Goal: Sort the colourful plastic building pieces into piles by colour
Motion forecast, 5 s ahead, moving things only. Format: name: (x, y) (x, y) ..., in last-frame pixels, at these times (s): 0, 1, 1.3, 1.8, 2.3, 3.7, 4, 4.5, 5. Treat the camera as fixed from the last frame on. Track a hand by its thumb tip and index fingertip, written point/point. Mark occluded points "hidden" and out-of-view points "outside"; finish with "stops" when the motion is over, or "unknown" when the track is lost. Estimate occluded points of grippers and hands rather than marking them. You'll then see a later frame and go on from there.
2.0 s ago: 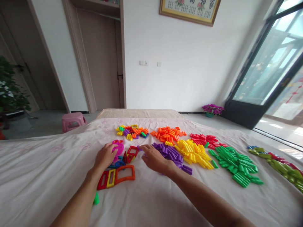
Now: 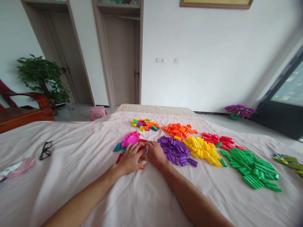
red square tile: (143, 142) (143, 144) (139, 145) (139, 145) (136, 145) (154, 134) stops
red semicircle tile: hidden hidden hidden hidden hidden (136, 140) (139, 141) (143, 142) hidden
left hand: (144, 161)/(147, 151) (137, 151)/(140, 152) (135, 147)/(137, 148) (137, 146)/(137, 142) (134, 144)/(134, 143) (136, 147)/(138, 144) (137, 148)/(141, 146) stops
right hand: (149, 150)/(143, 144) (144, 150)/(141, 147) (146, 146)/(144, 146) (143, 143)/(141, 143) (137, 151)/(135, 151) (154, 143)/(150, 138) (148, 145)/(145, 137) (149, 146)/(145, 142) (143, 146)/(141, 143)

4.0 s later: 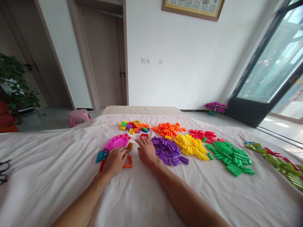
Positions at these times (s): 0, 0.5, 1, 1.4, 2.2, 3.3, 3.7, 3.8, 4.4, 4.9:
yellow triangle tile: (130, 146) hidden hidden hidden hidden (138, 142) stops
right hand: (139, 149)/(135, 141) (140, 149)/(136, 145) (133, 151)/(131, 147) (132, 153)/(130, 145) (132, 152)/(130, 150) (135, 154)/(129, 151) (134, 155)/(130, 154) stops

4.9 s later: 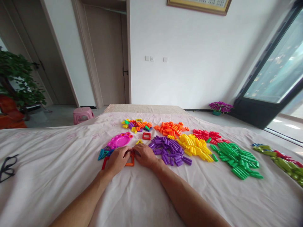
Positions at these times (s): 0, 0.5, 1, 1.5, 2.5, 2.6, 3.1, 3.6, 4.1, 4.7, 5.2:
left hand: (129, 152)/(133, 151) (129, 152)/(133, 151) (129, 152)/(133, 151) (129, 153)/(132, 150) (130, 152)/(131, 152) (130, 152)/(131, 152) (131, 152)/(131, 154) (130, 152)/(130, 155) (135, 161)/(136, 157) stops
right hand: (135, 154)/(132, 153) (134, 153)/(132, 153) (135, 154)/(133, 153) (136, 152)/(133, 150) (139, 151)/(134, 149) (141, 149)/(135, 145) stops

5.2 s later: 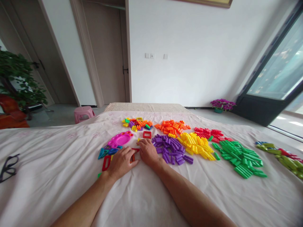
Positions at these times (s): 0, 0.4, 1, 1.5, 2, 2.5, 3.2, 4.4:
yellow triangle tile: (139, 140) (139, 140) (139, 140) (139, 140) (139, 140) (139, 140) (139, 140) (137, 149)
orange square frame tile: (132, 158) (131, 158) (131, 158) (127, 151) (127, 153) hidden hidden hidden
red rectangular tile: (107, 163) (107, 163) (107, 163) (105, 153) (103, 162) (99, 164) (98, 159) (98, 159)
yellow rectangular tile: (112, 158) (112, 158) (112, 158) (110, 157) (107, 157) (105, 160) stops
left hand: (137, 160)/(136, 154) (137, 159)/(136, 153) (136, 159)/(136, 153) (131, 152)/(133, 147) (131, 152)/(132, 145) (129, 151)/(131, 151) (129, 151)/(131, 150) (127, 150)/(126, 146)

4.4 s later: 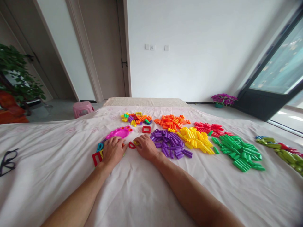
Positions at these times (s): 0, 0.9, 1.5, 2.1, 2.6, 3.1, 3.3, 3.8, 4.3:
pink plastic plate: (118, 133) (121, 135) (123, 134) (123, 134) (122, 133) (122, 131) (122, 132) (124, 132) (126, 131)
yellow triangle tile: (135, 143) (134, 151) stops
red semicircle tile: (132, 146) (134, 158) stops
handful of orange tube blocks: (140, 118) (140, 118) (140, 118) (136, 124) (130, 127) (126, 133) (125, 137) (120, 145) (125, 137)
left hand: (126, 144)/(125, 140) (113, 138)/(114, 135) (113, 137)/(115, 134) (116, 137)/(120, 134) (120, 134)/(120, 127) (120, 133)/(122, 132) (116, 132)/(118, 131) (119, 134)/(120, 132) (119, 135)/(121, 132)
right hand: (137, 145)/(134, 142) (142, 142)/(136, 137) (140, 120)/(139, 117) (139, 126)/(137, 123) (133, 127)/(133, 129) (127, 131)/(127, 135) (126, 138)/(126, 139) (121, 148)/(124, 145) (123, 143)/(126, 143)

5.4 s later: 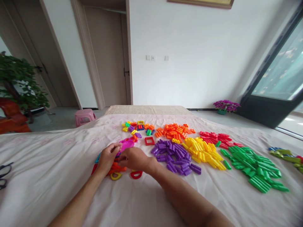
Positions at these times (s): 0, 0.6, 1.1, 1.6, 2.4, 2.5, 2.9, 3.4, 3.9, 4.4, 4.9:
handful of orange tube blocks: (117, 166) (115, 166) (118, 163) (160, 131) stops
right hand: (121, 162)/(121, 161) (119, 164)/(118, 161) (124, 160)/(122, 160) (162, 128)/(160, 125) (136, 140)/(134, 140) (139, 139)/(136, 139) (139, 142)/(135, 139) (154, 131)/(151, 125) (141, 143)/(138, 136) (139, 143)/(137, 137) (140, 139)/(139, 138)

